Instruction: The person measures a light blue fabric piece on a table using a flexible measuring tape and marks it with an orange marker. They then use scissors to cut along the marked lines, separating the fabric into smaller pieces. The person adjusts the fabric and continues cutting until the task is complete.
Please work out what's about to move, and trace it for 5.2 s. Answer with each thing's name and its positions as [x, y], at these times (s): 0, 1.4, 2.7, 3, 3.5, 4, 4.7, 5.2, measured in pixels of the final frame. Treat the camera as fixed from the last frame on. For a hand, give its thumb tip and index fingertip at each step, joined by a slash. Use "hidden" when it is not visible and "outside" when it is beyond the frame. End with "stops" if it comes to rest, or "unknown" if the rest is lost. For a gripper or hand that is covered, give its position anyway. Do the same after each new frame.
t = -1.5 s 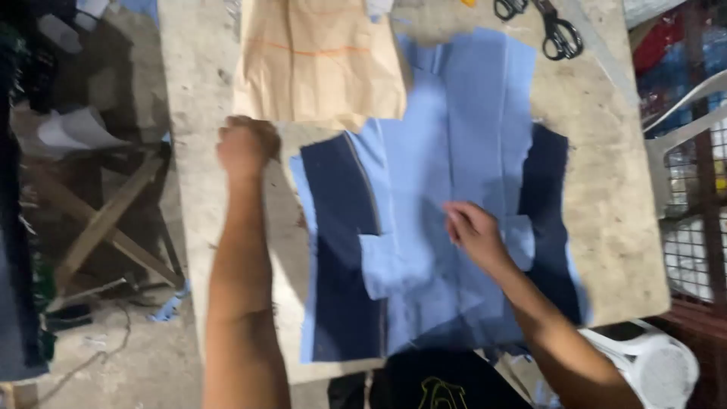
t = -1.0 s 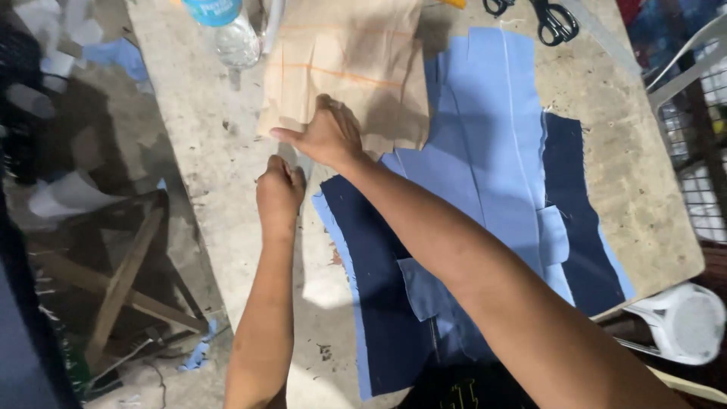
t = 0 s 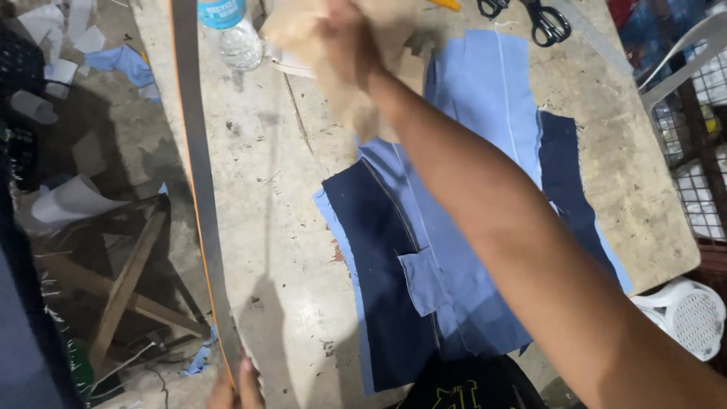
curved metal ruler: [202, 187] [379, 244] [375, 236] [378, 243] [376, 249] stops
orange tailor's chalk: hidden [516, 337] [427, 310] [425, 320] [399, 348] [365, 305] [366, 291] [365, 274]
tan pattern paper: [341, 57] [418, 140] stops
left hand: [243, 363]/[261, 376] outside outside outside [396, 347]/[397, 348] [363, 311]/[364, 311] [365, 295]/[368, 305] [364, 278]/[362, 286]
right hand: [320, 20]/[323, 22] [498, 345]/[485, 331] [430, 315]/[420, 305] [432, 324]/[420, 307] [405, 347]/[393, 339] [384, 266]/[361, 216] stops

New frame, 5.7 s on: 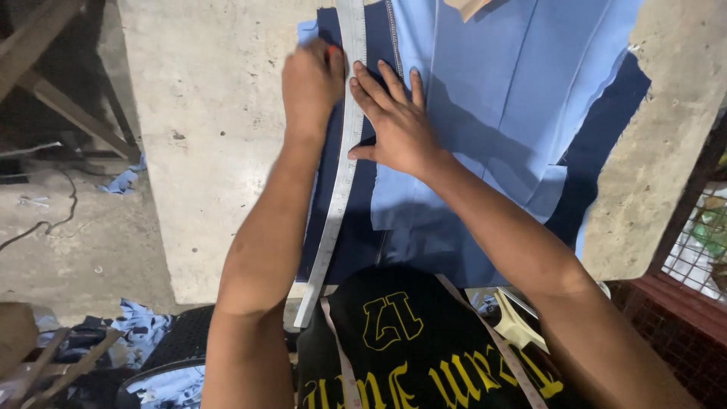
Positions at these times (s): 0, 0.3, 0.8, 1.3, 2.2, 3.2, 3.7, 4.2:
curved metal ruler: [351, 134] [351, 134] [351, 134] [351, 153] [367, 162] [342, 172] [338, 181] [342, 191]
orange tailor's chalk: [333, 52] [305, 156] [262, 312] [310, 355] [303, 326] [307, 323] [300, 330] [304, 338]
left hand: [332, 49]/[329, 68] outside/[316, 13] [249, 310]/[260, 332] [310, 364]/[304, 368] [295, 330]/[303, 332] [301, 327]/[307, 327] [294, 334]/[301, 331] [299, 342]/[306, 343]
right hand: [354, 161]/[352, 80] [355, 162]/[353, 82] [355, 158]/[353, 85] [367, 142]/[399, 96] [355, 182]/[408, 141] [329, 199]/[354, 154] [325, 214]/[349, 165] [327, 228]/[351, 176]

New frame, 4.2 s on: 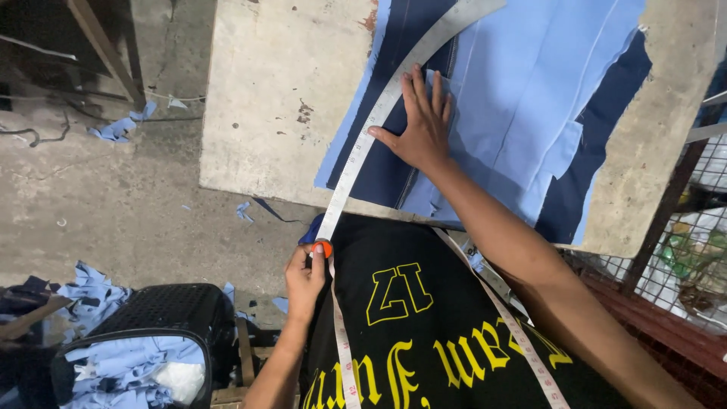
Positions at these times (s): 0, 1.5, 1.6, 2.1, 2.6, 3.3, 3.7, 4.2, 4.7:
curved metal ruler: [379, 111] [374, 113] [375, 113] [373, 114] [365, 117] [365, 117] [365, 117] [365, 117] [450, 139]
orange tailor's chalk: [323, 248] [325, 252] [325, 249] [324, 248] [370, 91] [389, 56] [354, 139] [313, 235] [365, 256]
left hand: [318, 249]/[323, 255] [321, 252]/[326, 261] [321, 249]/[325, 257] [320, 249]/[325, 256] [361, 94]/[353, 105] [383, 52]/[376, 60] [344, 139]/[336, 147] [302, 231]/[305, 238] [365, 253]/[358, 253]
right hand: [368, 130]/[404, 75] [365, 131]/[398, 73] [365, 130]/[398, 74] [364, 130]/[397, 72] [364, 127]/[399, 70] [364, 129]/[398, 74] [361, 128]/[394, 72] [365, 125]/[399, 69] [451, 210]/[459, 174]

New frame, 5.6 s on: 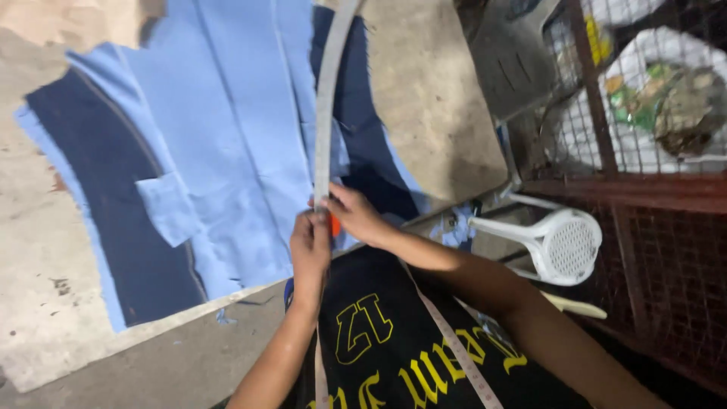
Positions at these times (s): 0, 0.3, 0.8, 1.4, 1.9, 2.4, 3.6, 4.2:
curved metal ruler: [326, 97] [332, 104] [338, 94] [345, 97] [347, 94] [346, 102] [344, 110] [343, 116]
orange tailor's chalk: [334, 225] [361, 221] [348, 234] [316, 222] [384, 226] hidden hidden hidden
left hand: [317, 215]/[325, 226] [348, 211]/[357, 226] [342, 221]/[345, 232] [312, 216]/[316, 221] [370, 194]/[368, 197] [353, 131]/[351, 74] [352, 134]/[348, 77] [353, 136]/[348, 81]
right hand: [318, 200]/[314, 185] [344, 191]/[338, 184] [368, 189]/[366, 180] [370, 192]/[371, 173] [391, 222]/[387, 213] [374, 250]/[370, 254] [382, 247]/[378, 254] [377, 253]/[372, 257]

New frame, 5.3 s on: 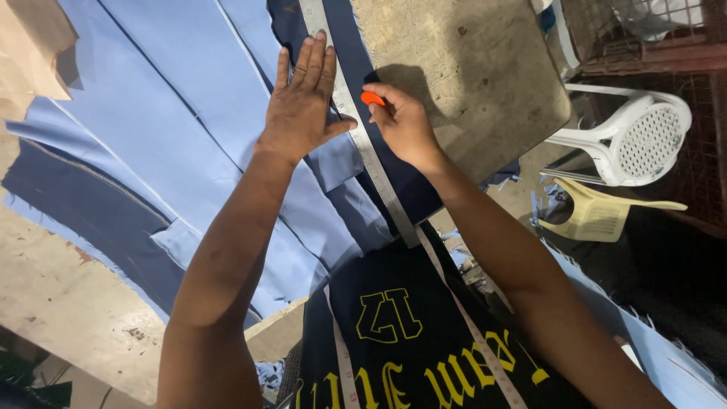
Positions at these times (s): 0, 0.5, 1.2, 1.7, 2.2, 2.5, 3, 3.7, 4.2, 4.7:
curved metal ruler: [342, 97] [342, 97] [342, 97] [342, 97] [342, 87] [373, 103] [412, 105] [386, 147] [393, 151] [396, 152]
orange tailor's chalk: [373, 99] [364, 106] [428, 144] [477, 172] hidden hidden hidden hidden hidden [539, 168]
left hand: [355, 126]/[333, 49] [355, 125]/[332, 49] [355, 120]/[331, 45] [356, 123]/[335, 48] [365, 137]/[348, 127] [420, 224]/[415, 211] [481, 231]/[479, 219] [468, 232]/[468, 240] [463, 230]/[465, 230] [457, 234]/[443, 232]

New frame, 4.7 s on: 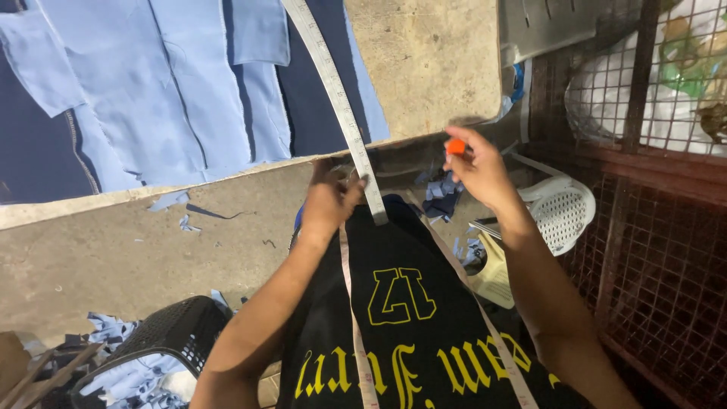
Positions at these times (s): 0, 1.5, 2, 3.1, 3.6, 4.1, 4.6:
curved metal ruler: [334, 86] [342, 102] [342, 102] [342, 102] [314, 43] [156, 49] outside
orange tailor's chalk: [456, 147] [331, 55] [352, 106] hidden hidden [348, 174] [423, 83]
left hand: [359, 179]/[348, 180] [346, 120]/[317, 46] [348, 119]/[317, 44] [349, 118]/[318, 43] [346, 109]/[302, 51] [245, 160]/[237, 153] [37, 237]/[37, 241]
right hand: [451, 158]/[452, 129] [342, 62]/[348, 77] [359, 113]/[358, 111] [397, 179]/[386, 175] [376, 212]/[383, 212] [347, 190]/[347, 175] [424, 87]/[431, 72]

